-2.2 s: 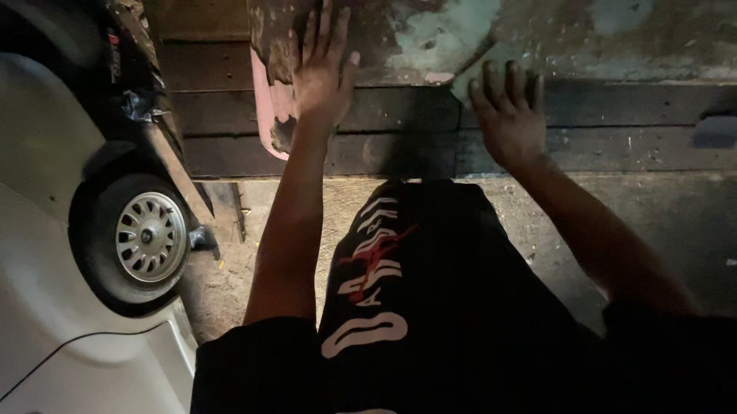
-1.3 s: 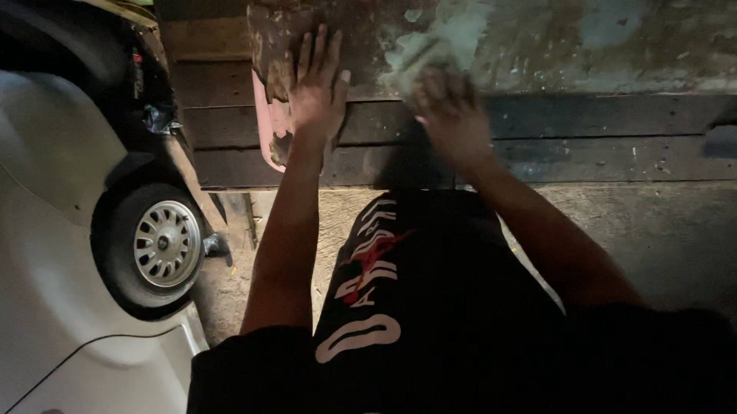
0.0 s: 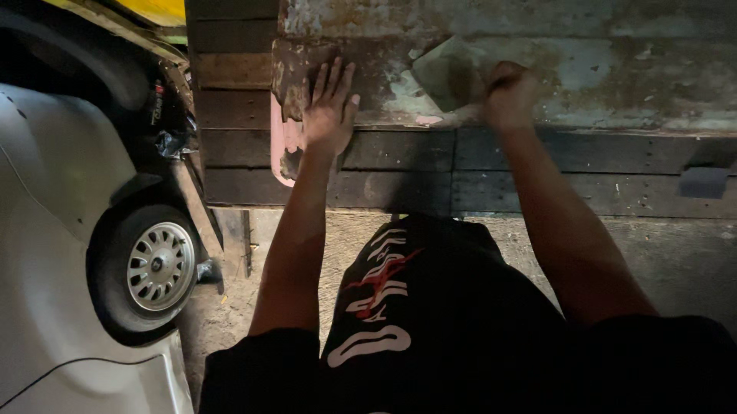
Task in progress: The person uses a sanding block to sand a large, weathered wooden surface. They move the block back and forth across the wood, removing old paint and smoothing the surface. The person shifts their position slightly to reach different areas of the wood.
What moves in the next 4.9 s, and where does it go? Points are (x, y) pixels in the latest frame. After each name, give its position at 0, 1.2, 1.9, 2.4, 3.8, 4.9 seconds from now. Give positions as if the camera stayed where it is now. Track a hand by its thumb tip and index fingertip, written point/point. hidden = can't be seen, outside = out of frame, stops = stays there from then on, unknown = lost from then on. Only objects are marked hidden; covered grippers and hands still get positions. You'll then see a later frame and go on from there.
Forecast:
grey-green sanding block: (448, 74) (437, 70) (438, 72) (438, 72) (397, 100) (389, 60)
left hand: (354, 97)/(348, 63) (353, 100)/(346, 65) (353, 104)/(348, 70) (351, 111)/(358, 107) (401, 121)/(404, 88) (398, 82)/(395, 57)
right hand: (497, 79)/(497, 86) (411, 106)/(422, 63) (419, 112)/(426, 76) (431, 95)/(425, 74) (503, 68)/(529, 33) (522, 84)/(537, 66)

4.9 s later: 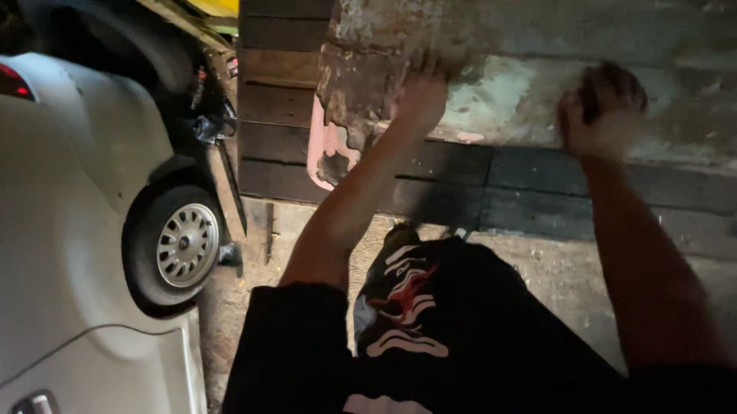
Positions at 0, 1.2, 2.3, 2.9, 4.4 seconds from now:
grey-green sanding block: (431, 64) (437, 92) (454, 106) (466, 88) (422, 96)
left hand: (439, 88)/(438, 62) (437, 111)/(440, 79) (448, 122)/(458, 95) (461, 109)/(469, 80) (415, 118)/(435, 86)
right hand: (572, 98)/(590, 80) (592, 95)/(605, 88) (600, 90)/(616, 85) (599, 100)/(618, 84) unknown

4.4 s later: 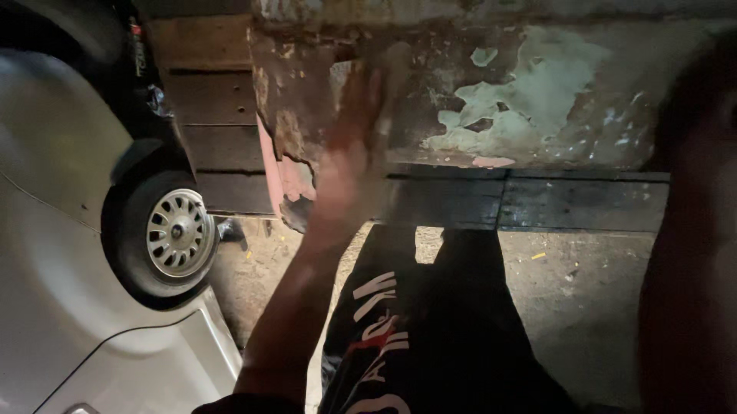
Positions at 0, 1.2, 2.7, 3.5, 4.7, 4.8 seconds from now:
grey-green sanding block: (374, 86) (395, 84) (387, 50) (405, 68) (415, 37) (415, 32)
left hand: (368, 121)/(391, 70) (412, 121)/(422, 80) (402, 87)/(390, 41) (413, 106)/(409, 65) (432, 71)/(427, 37) (428, 77)/(427, 40)

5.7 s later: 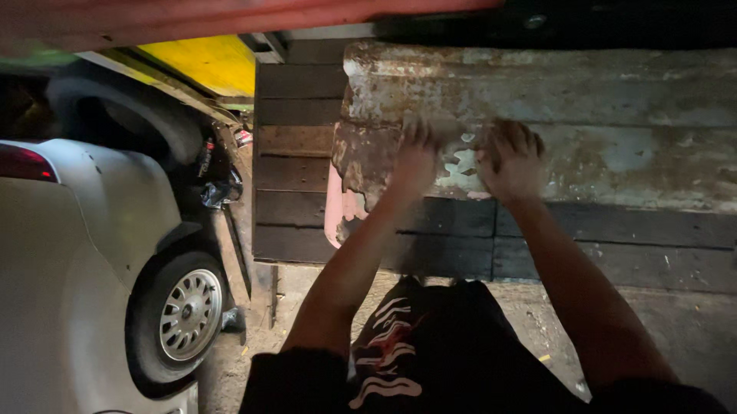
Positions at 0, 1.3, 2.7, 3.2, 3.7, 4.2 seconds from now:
grey-green sanding block: (428, 132) (424, 166) (428, 137) (444, 138) (465, 139) (449, 137)
left hand: (437, 158)/(432, 138) (425, 189)/(427, 164) (441, 157)/(437, 137) (451, 159)/(446, 132) (462, 161)/(461, 136) (452, 157)/(448, 134)
right hand: (484, 153)/(492, 125) (471, 158)/(481, 132) (484, 159)/(485, 131) (486, 159)/(488, 132) (494, 160)/(499, 130) (502, 159)/(497, 132)

